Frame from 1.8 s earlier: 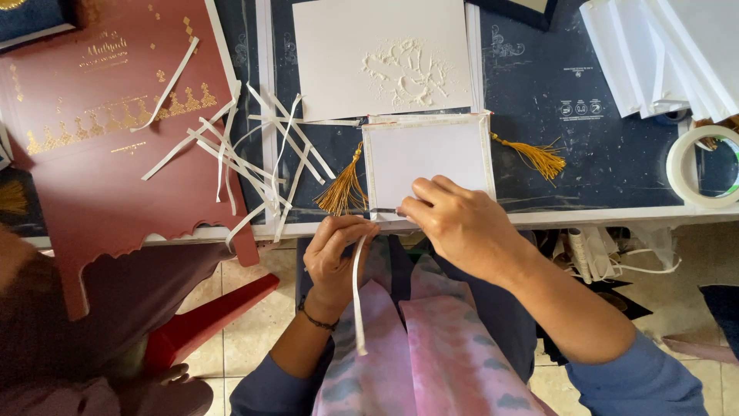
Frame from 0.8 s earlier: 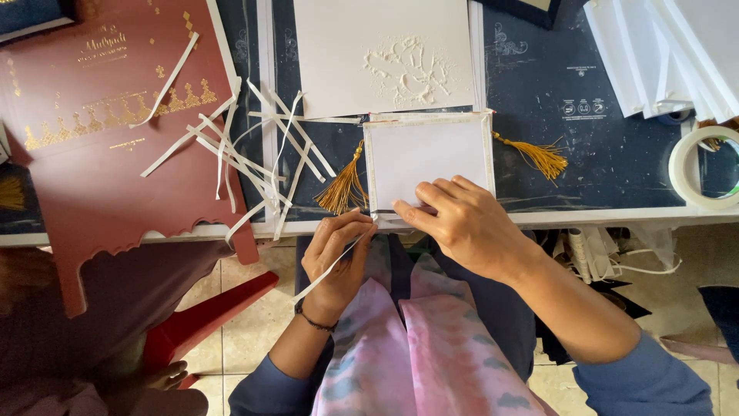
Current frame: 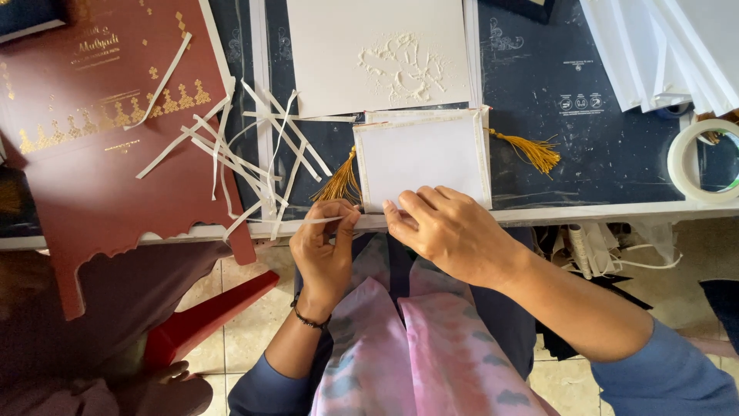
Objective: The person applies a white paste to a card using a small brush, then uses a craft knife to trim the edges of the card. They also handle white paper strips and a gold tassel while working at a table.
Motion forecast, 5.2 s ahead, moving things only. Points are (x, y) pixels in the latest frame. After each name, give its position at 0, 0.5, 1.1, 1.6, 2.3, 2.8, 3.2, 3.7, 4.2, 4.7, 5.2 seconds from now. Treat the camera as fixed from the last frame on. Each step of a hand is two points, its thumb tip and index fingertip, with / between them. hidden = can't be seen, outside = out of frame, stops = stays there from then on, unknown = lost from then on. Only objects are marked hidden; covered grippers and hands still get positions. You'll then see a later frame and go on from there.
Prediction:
craft knife with pink handle: (432, 185) (444, 168) (580, 178) stops
pink glue bottle: hidden hidden outside outside outside outside (327, 3) (345, 1) (340, 9) outside (337, 1)
white paper strip: (303, 222) (278, 184) (278, 184) (278, 184) hidden hidden hidden hidden hidden hidden hidden
left hand: (352, 210)/(350, 218) (292, 201)/(287, 211) (385, 216)/(368, 189) (393, 213)/(368, 183) outside outside (279, 32)/outside outside outside outside outside
right hand: (400, 216)/(396, 217) (451, 177)/(436, 164) (478, 221)/(486, 171) (465, 142)/(480, 98) (500, 123)/(499, 106) (515, 150)/(514, 133) (514, 151)/(510, 140) (515, 151)/(510, 144) stops

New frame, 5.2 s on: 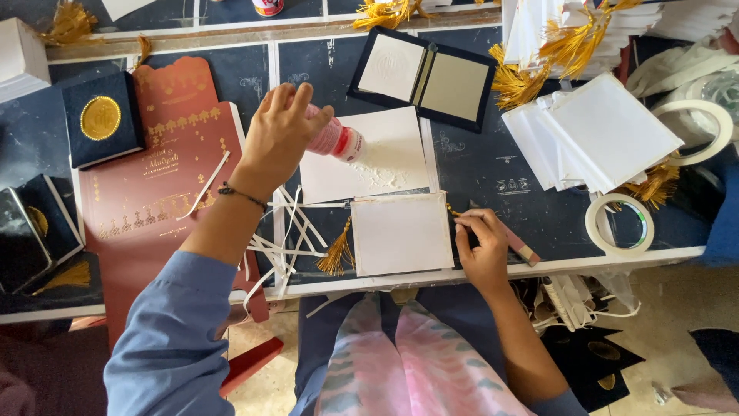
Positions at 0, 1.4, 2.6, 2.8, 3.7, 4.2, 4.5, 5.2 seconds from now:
pink glue bottle: (327, 136) (325, 125) (301, 97) (274, 62) (271, 98) stops
left hand: (297, 125)/(325, 112) (282, 117)/(312, 95) (289, 124)/(284, 80) (299, 89)/(266, 56) (308, 212)/(311, 190) (326, 260)/(334, 251) (363, 279)/(354, 258) (360, 274)/(356, 260)
right hand: (463, 222)/(455, 221) (461, 224)/(456, 219) (461, 223)/(456, 219) (462, 223)/(456, 219) (358, 187)/(363, 163) (444, 204)/(428, 196) (452, 300)/(447, 262) (391, 315)/(389, 274)

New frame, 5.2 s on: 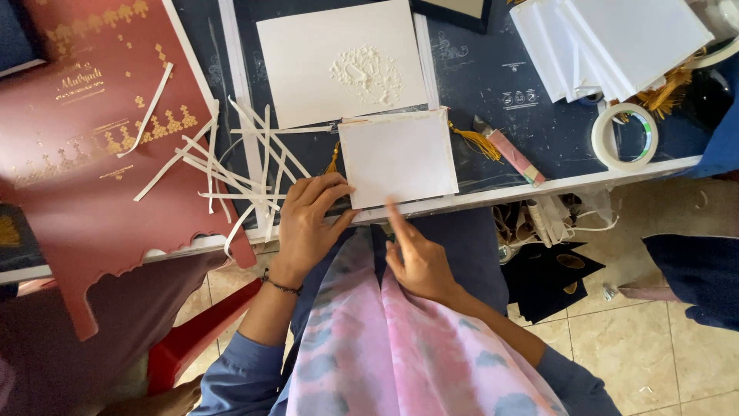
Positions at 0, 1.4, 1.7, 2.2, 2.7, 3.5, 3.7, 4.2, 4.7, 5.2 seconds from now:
white booklet with gold tassel: (398, 158) (398, 158) (398, 158) (398, 158) (398, 158) (398, 158) (398, 158) (405, 153) (403, 152) (415, 131)
left hand: (356, 205)/(352, 190) (361, 202)/(352, 178) (360, 202)/(354, 178) (359, 203)/(357, 184) (359, 201)/(357, 184) (361, 200)/(357, 183) (364, 204)/(357, 185) (365, 200)/(360, 183) (363, 197)/(357, 187) (357, 138)/(360, 127)
right hand: (391, 247)/(388, 203) (358, 105)/(360, 66) (393, 120)/(385, 107) (387, 220)/(368, 196) (375, 230)/(369, 193) (459, 210)/(468, 176) (473, 201)/(482, 176) (458, 189)/(466, 177) (460, 175)/(457, 175) (471, 156)/(491, 110)

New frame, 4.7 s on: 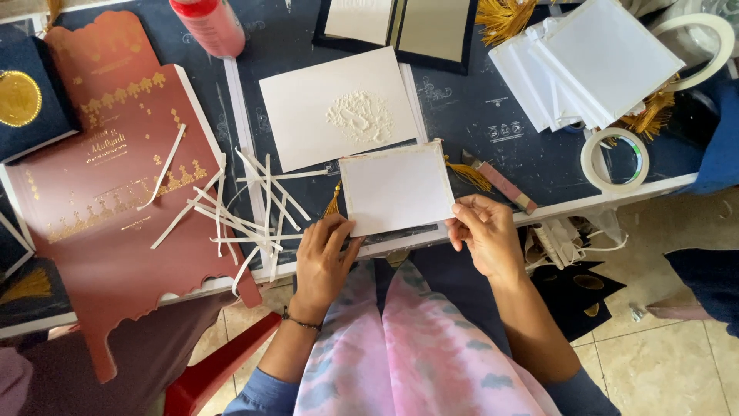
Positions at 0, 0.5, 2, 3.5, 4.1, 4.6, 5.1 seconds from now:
white booklet with gold tassel: (396, 188) (402, 171) (345, 230) (396, 187) stops
craft knife with pink handle: (500, 183) (500, 183) (500, 183) (503, 168) (379, 246) (370, 244) (371, 245)
left hand: (360, 234)/(353, 225) (346, 183)/(349, 173) (336, 195)/(320, 167) (364, 220)/(365, 210) (357, 237)/(354, 231) stops
right hand: (451, 207)/(449, 207) (457, 190)/(472, 148) (473, 234)/(466, 222) (498, 177)/(497, 155) (387, 256)/(374, 235) (383, 256)/(368, 232) (384, 256)/(367, 235)

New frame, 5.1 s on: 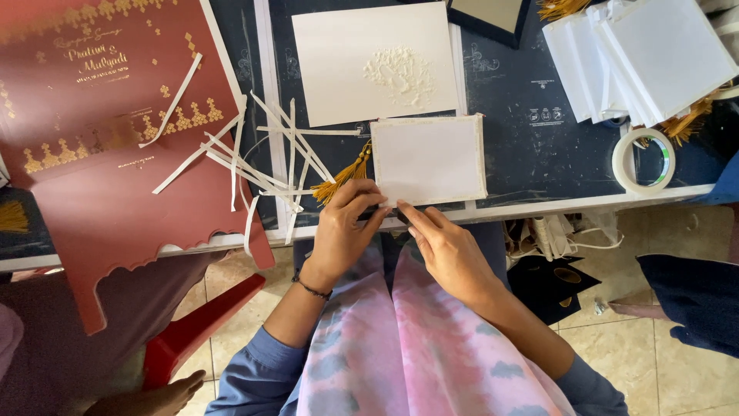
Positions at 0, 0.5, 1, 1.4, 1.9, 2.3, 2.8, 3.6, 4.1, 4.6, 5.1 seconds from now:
craft knife with pink handle: (404, 217) (407, 216) (402, 217) (401, 216) (413, 213) (412, 217) (416, 219) (415, 214) (416, 214) (428, 213) (446, 215)
right hand: (413, 230)/(398, 206) (412, 223)/(397, 204) (409, 225)/(396, 206) (406, 227)/(390, 201) (415, 220)/(398, 201) (415, 224)/(399, 206) (416, 221)/(400, 200) (415, 217)/(398, 194) (416, 219)/(404, 193) (432, 224)/(424, 196) (444, 226)/(439, 199)

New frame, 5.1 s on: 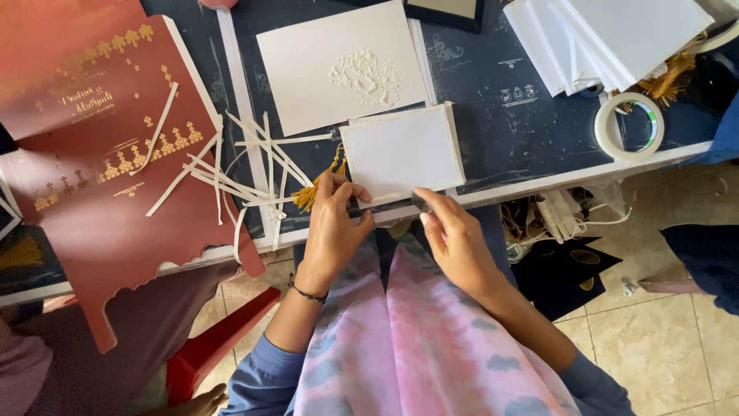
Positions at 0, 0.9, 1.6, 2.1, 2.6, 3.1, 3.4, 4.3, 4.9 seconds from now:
craft knife with pink handle: (421, 205) (466, 190) (444, 189) (466, 184) (500, 185) (498, 178) (496, 170) (480, 178) (477, 181)
white paper strip: (387, 200) (346, 189) (380, 191) (359, 187) (325, 191) stops
left hand: (367, 213)/(365, 201) (415, 199)/(398, 192) (423, 202)/(411, 196) (420, 201)/(416, 191) (418, 203)/(411, 182) (446, 197)/(450, 176) (451, 187)/(458, 185) (456, 196)/(458, 196) (460, 190)/(465, 187)
right hand: (421, 216)/(413, 190) (446, 189)/(452, 176) (431, 189)/(441, 185) (468, 173)/(464, 171) (491, 169)/(488, 163) (485, 188)/(490, 170) (503, 176)/(491, 165) (488, 180)/(484, 179) (488, 181)/(486, 183)

